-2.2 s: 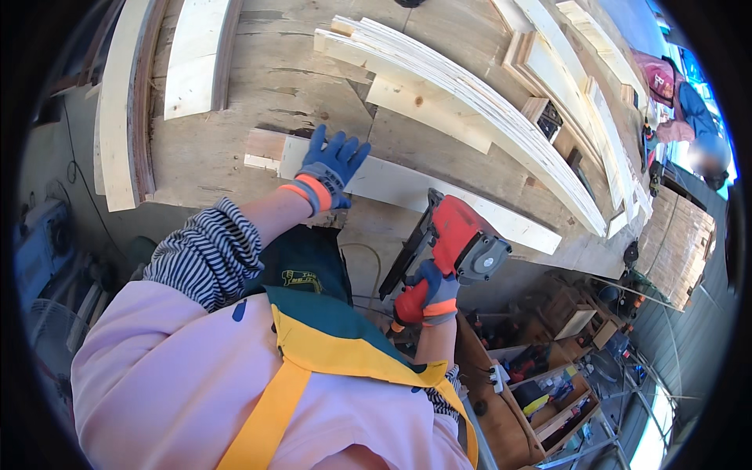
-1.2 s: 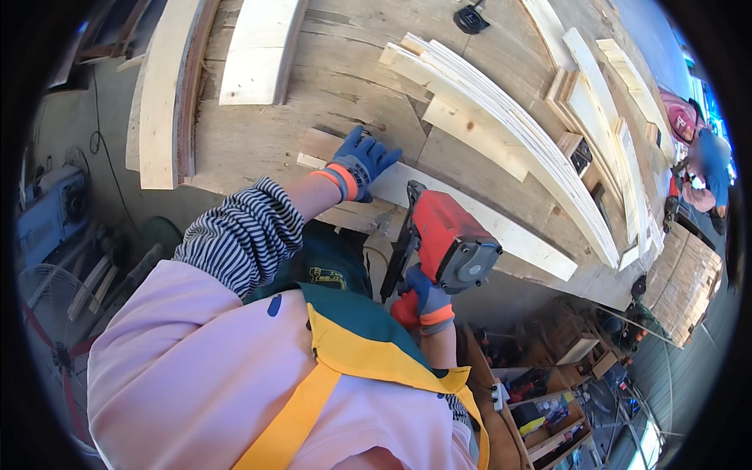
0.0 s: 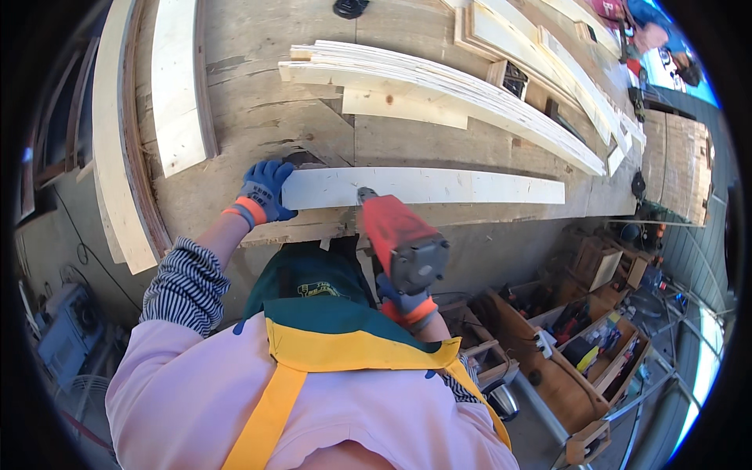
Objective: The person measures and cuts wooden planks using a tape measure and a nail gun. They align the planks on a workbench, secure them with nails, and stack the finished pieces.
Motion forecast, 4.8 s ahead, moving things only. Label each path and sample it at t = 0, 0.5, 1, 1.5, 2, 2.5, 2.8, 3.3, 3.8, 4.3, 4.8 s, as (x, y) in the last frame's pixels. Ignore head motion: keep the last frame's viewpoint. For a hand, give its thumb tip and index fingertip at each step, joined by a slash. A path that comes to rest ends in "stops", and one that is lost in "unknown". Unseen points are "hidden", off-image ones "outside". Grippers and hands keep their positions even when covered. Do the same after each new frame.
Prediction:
red pneumatic nail gun: (399, 241) (460, 277) (457, 277) (394, 219) (392, 211) (385, 216) (380, 226) (443, 213) (473, 218) (489, 220) (514, 202)
curved laminated wooden piece: (405, 184) (411, 169) (407, 166) (397, 174) (396, 176) (399, 179) (399, 179) (399, 175) (402, 175) (411, 164) (423, 166)
left hand: (291, 209)/(291, 165) (284, 182)/(276, 164) (326, 189)/(329, 147) (312, 199)/(300, 157) (313, 204)/(306, 165) (302, 204)/(299, 167) (302, 203)/(298, 166) (297, 199)/(292, 163) (292, 199)/(288, 162) (304, 206)/(298, 152) (461, 182)/(456, 148)
right hand: (379, 281)/(383, 258) (427, 303)/(428, 299) (428, 298)/(426, 299) (383, 263)/(378, 258) (383, 259)/(382, 252) (379, 261)/(372, 245) (371, 262)/(366, 247) (418, 245)/(417, 242) (448, 241)/(448, 243) (470, 240)/(470, 233) (497, 224)/(493, 212)

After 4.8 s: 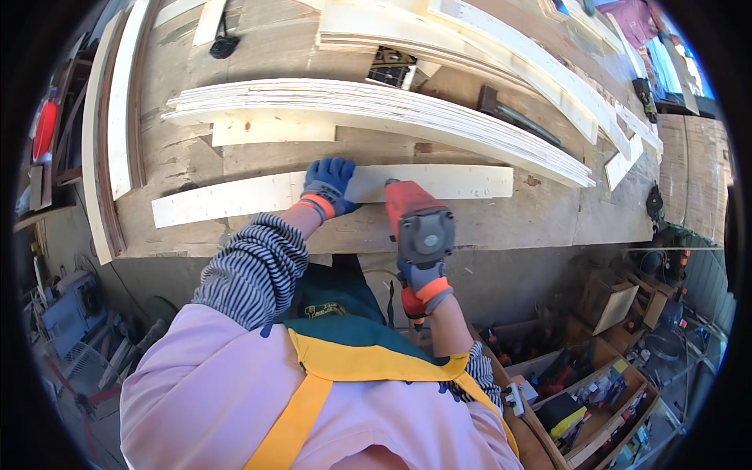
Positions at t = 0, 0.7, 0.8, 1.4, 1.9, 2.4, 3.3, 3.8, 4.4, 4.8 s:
red pneumatic nail gun: (416, 226) (494, 225) (492, 222) (462, 224) (562, 245) (581, 250) (600, 207) stops
curved laminated wooden piece: (329, 187) (340, 192) (337, 191) (348, 183) (358, 196) (374, 174) (354, 188) stops
stack of thin curved planks: (382, 107) (382, 107) (382, 107) (382, 107) (382, 107) (382, 107) (382, 107) (382, 107) (382, 121) (384, 131)
curved plank with dark knots: hidden (684, 152) (684, 152) (684, 152) (684, 152) (684, 152) (684, 152) (481, 45) (450, 34) (475, 59)
left hand: (359, 203)/(350, 163) (356, 202)/(347, 170) (355, 203)/(346, 171) (345, 201)/(338, 164) (342, 223)/(344, 179) (368, 177)/(357, 157) (525, 124)/(497, 99) (484, 84)/(468, 71) (413, 140)/(407, 102) (415, 142)/(400, 117)
right hand: (395, 254)/(397, 239) (464, 248)/(462, 254) (465, 245)/(465, 252) (459, 249)/(458, 245) (556, 262)/(567, 253) (577, 269)/(589, 259) (617, 136)/(641, 124) (548, 99)/(545, 55) (556, 85)/(551, 41) (585, 140)/(592, 95)

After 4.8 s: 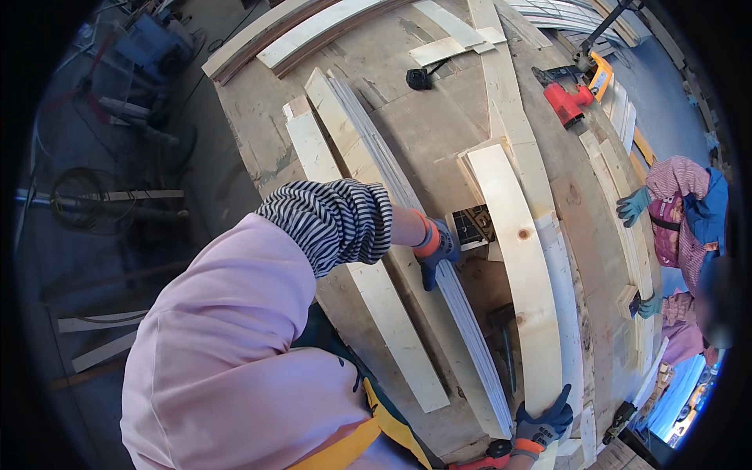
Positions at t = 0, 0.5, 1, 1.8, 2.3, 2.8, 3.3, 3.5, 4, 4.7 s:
stack of thin curved planks: (429, 253) (411, 223) (430, 223) (446, 206) (440, 207) (441, 209) (426, 223) (410, 240) (407, 258) (427, 274)
curved plank with dark knots: (531, 282) (441, 225) (421, 198) (387, 160) (388, 149) (390, 150) (382, 161) (375, 154) (439, 249) (472, 334)
left hand: (427, 284)/(442, 259) (384, 240)/(391, 213) (356, 207)/(350, 183) (361, 119)/(345, 121) (354, 119)/(343, 124) (354, 119)/(343, 124) (355, 128)/(344, 129) (346, 124)/(339, 125) (387, 145)/(392, 134) (372, 114)/(371, 106)
right hand: (529, 407)/(571, 385) (458, 347)/(500, 316) (445, 302)/(482, 268) (412, 225)/(432, 180) (408, 220)/(422, 179) (407, 221)/(422, 180) (394, 216)/(410, 183) (383, 207)/(401, 181) (369, 181)/(410, 154) (466, 374)/(504, 358)

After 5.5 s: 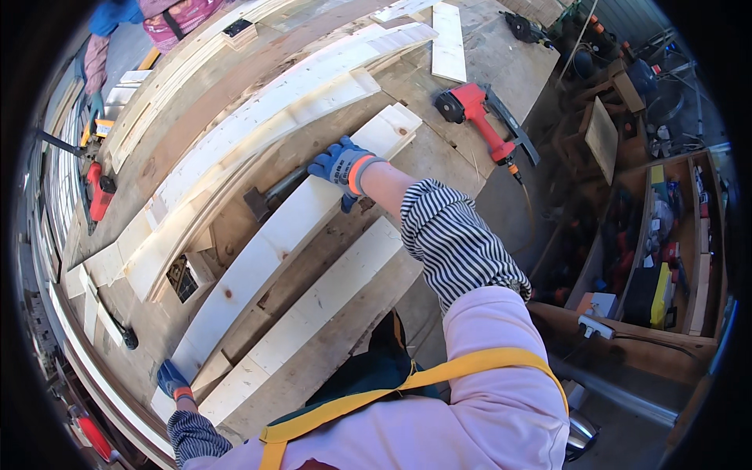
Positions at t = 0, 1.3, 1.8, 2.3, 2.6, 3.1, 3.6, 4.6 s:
stack of thin curved planks: (282, 258) (291, 236) (304, 234) (273, 267) (253, 302) (235, 317) (217, 335) (219, 337)
curved plank with dark knots: (273, 248) (284, 222) (294, 221) (263, 257) (242, 291) (226, 307) (202, 326) (207, 328)
left hand: (166, 363)/(164, 361) (229, 324)/(199, 291) (235, 324)/(204, 292) (252, 315)/(218, 285) (260, 299)/(230, 279) (261, 310)/(220, 273) (201, 384)/(166, 356) (188, 398)/(164, 376)
right hand: (349, 207)/(312, 168) (393, 134)/(387, 123) (398, 134)/(393, 124) (382, 137)/(379, 114) (287, 275)/(242, 249) (298, 251)/(262, 232) (298, 247)/(257, 229) (309, 247)/(266, 227)

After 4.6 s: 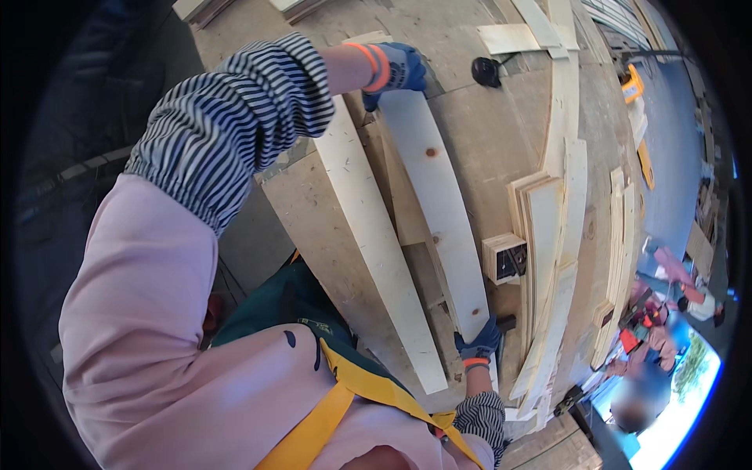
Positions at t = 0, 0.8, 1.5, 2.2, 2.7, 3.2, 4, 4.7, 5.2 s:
red pneumatic nail gun: (470, 418) (470, 418) (470, 418) (470, 418) (470, 418) (470, 418) (470, 418) (465, 413) (484, 429)
stack of thin curved planks: (432, 226) (459, 320) (462, 296) (471, 341) (451, 312) (451, 314) (452, 315) stops
curved plank with dark knots: (449, 217) (468, 318) (474, 293) (481, 338) (461, 306) (462, 307) (463, 308) (465, 318) (464, 314)
left hand: (366, 101)/(414, 84) (451, 306)/(487, 291) (451, 283)/(473, 281) (447, 286)/(469, 282) (438, 296)/(475, 277) (442, 298)/(477, 282) (450, 302)/(474, 289) (451, 302)/(469, 291) (448, 301)/(468, 287)
right hand: (456, 334)/(488, 312) (450, 313)/(489, 293) (459, 416)/(464, 426) (483, 380)/(486, 381) (478, 383)/(480, 381) (479, 384)/(481, 382) (477, 382)/(479, 381) (453, 410)/(459, 419) (470, 426)/(469, 424)

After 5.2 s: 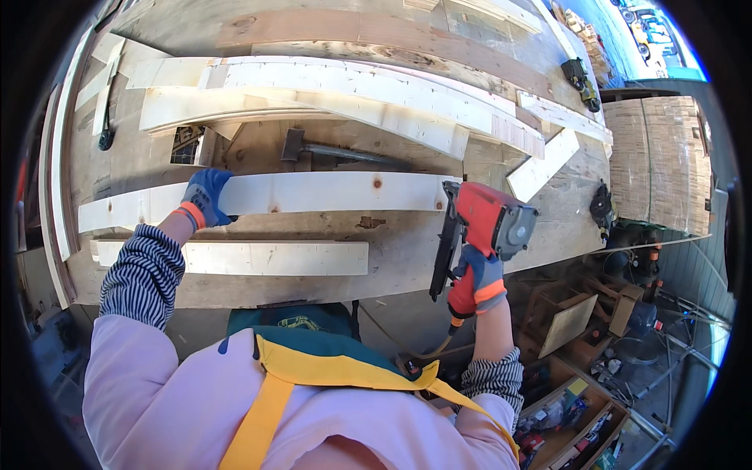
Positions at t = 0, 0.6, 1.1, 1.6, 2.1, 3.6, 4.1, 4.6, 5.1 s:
red pneumatic nail gun: (484, 229) (472, 236) (393, 228) (364, 245) (287, 229) (162, 236) (114, 239) (106, 241) (86, 235)
stack of thin curved planks: (276, 206) (268, 208) (247, 208) (220, 207) (216, 203) (157, 215) (145, 216) (134, 215) (122, 211)
curved plank with dark knots: (276, 193) (267, 195) (247, 196) (217, 194) (214, 190) (156, 203) (143, 203) (133, 202) (121, 199)
left hand: (235, 211)/(230, 186) (236, 216)/(233, 184) (240, 214)/(238, 180) (250, 215)/(247, 185) (251, 213)/(247, 180) (146, 224)/(146, 190) (136, 227)/(133, 181) (116, 220)/(115, 195) (117, 223)/(117, 192)
right hand: (467, 248)/(466, 246) (452, 254)/(454, 250) (381, 254)/(383, 245) (352, 266)/(356, 262) (284, 262)/(284, 265) (179, 258)/(183, 258) (131, 263)/(135, 258) (120, 266)/(126, 258) (102, 262)/(101, 270)

